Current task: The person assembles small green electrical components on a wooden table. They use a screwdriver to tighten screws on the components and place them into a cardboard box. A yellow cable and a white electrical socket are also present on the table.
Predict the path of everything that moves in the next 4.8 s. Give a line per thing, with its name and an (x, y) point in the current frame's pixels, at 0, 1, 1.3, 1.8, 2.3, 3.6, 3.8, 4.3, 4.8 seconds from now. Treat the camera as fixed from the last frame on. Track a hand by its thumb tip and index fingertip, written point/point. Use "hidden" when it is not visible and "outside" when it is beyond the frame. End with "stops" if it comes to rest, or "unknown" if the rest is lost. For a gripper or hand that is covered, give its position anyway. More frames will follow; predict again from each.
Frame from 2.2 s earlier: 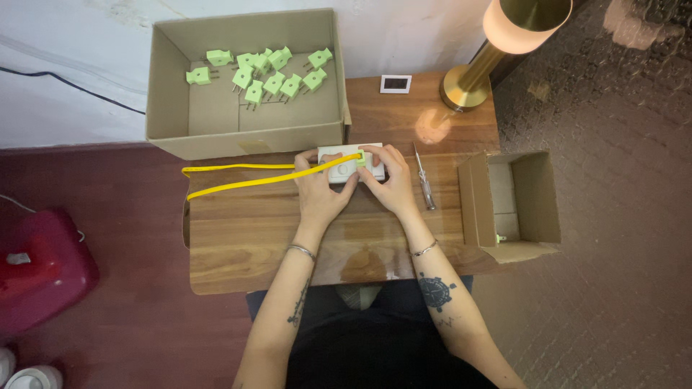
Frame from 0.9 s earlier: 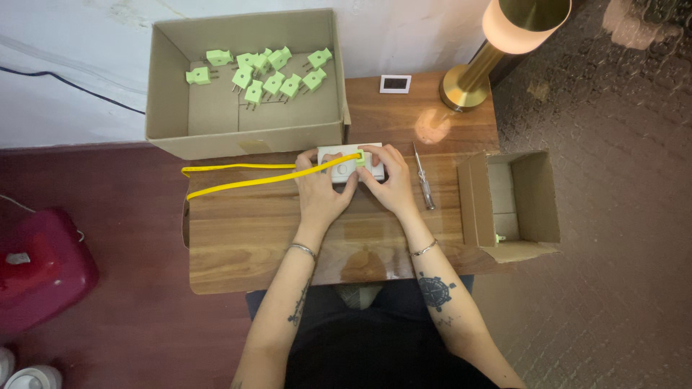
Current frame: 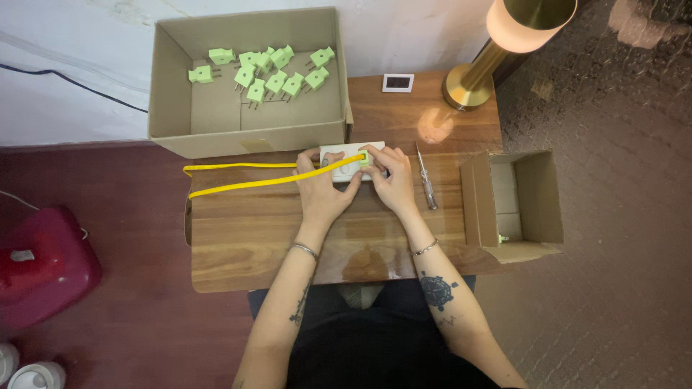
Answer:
green two-pin plug: (365, 159) (363, 160) (361, 160) (371, 178) (380, 201) stops
clear-handled screwdriver: (425, 178) (425, 178) (425, 178) (425, 178) (425, 178) (424, 173) (424, 175) (443, 184) (410, 188)
yellow cable: (262, 183) (262, 183) (261, 187) (263, 196) stops
left hand: (362, 176)/(341, 159) (361, 174)/(341, 159) (361, 176)/(342, 158) (372, 203)/(363, 197) (373, 212)/(374, 201) (390, 212)/(381, 199) stops
right hand: (360, 167)/(361, 147) (362, 164)/(362, 148) (360, 166)/(359, 149) (370, 188)/(372, 168) (380, 210)/(381, 196) (421, 191)/(434, 192) (421, 192)/(433, 193) (433, 184)/(442, 180) (399, 188)/(411, 184)

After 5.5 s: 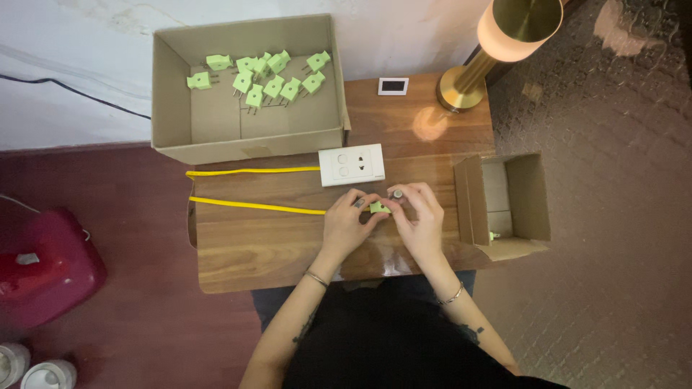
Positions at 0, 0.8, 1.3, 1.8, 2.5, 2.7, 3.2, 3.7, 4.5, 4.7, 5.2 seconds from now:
right hand: (384, 199)/(390, 192) (389, 207)/(382, 178) (395, 204)/(380, 200) (391, 199)/(379, 194) (395, 200)/(381, 180) (378, 213)/(385, 193) (395, 201)/(380, 186) (377, 211)/(388, 201) (375, 215)/(385, 202) (383, 208)/(381, 200) (380, 212)/(391, 169)

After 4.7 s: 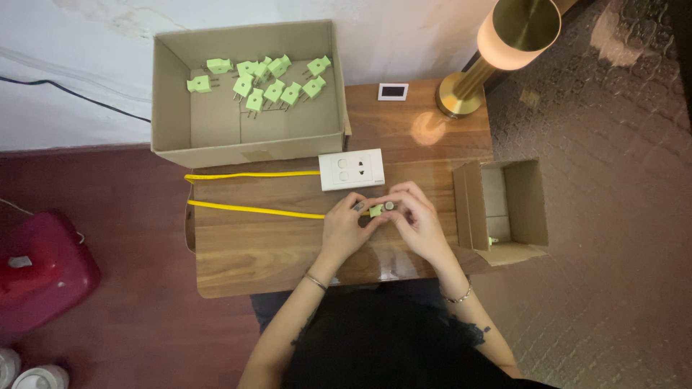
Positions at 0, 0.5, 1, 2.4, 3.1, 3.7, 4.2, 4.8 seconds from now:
right hand: (384, 212)/(382, 204) (381, 216)/(392, 173) (393, 205)/(379, 194) (385, 212)/(389, 202) (380, 217)/(391, 205) (392, 208)/(377, 199) (382, 215)/(377, 206) (376, 221)/(380, 212)

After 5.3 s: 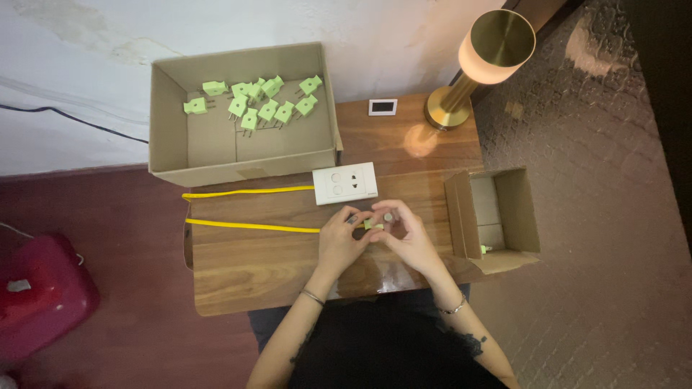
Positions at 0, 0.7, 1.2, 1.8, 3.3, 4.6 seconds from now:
clear-handled screwdriver: (385, 219) (383, 217) (398, 211) (409, 189) stops
left hand: (376, 232)/(371, 218) (381, 232)/(372, 218) (381, 232)/(372, 218) (381, 232)/(372, 218) (375, 238)/(371, 222) (355, 235)/(358, 232)
right hand: (368, 236)/(373, 205) (380, 222)/(377, 208) (394, 214)/(394, 202) (409, 200)/(410, 195) (393, 223)/(389, 209) (378, 240)/(377, 222)

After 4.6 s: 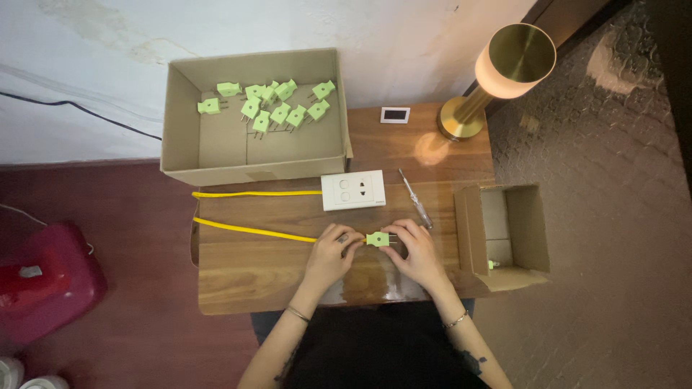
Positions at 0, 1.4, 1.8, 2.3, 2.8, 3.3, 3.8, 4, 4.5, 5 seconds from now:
green plug cover: (378, 238) (390, 220) (388, 217) (387, 222) (387, 222) (387, 224) (391, 220) stops
right hand: (383, 249)/(383, 231) (394, 230)/(396, 214) (395, 226)/(392, 210) (400, 227)/(394, 222) (398, 228)/(389, 217) (398, 229)/(388, 223) (401, 226)/(395, 219) (400, 226)/(392, 216) (398, 226)/(394, 218) (397, 239)/(394, 236)

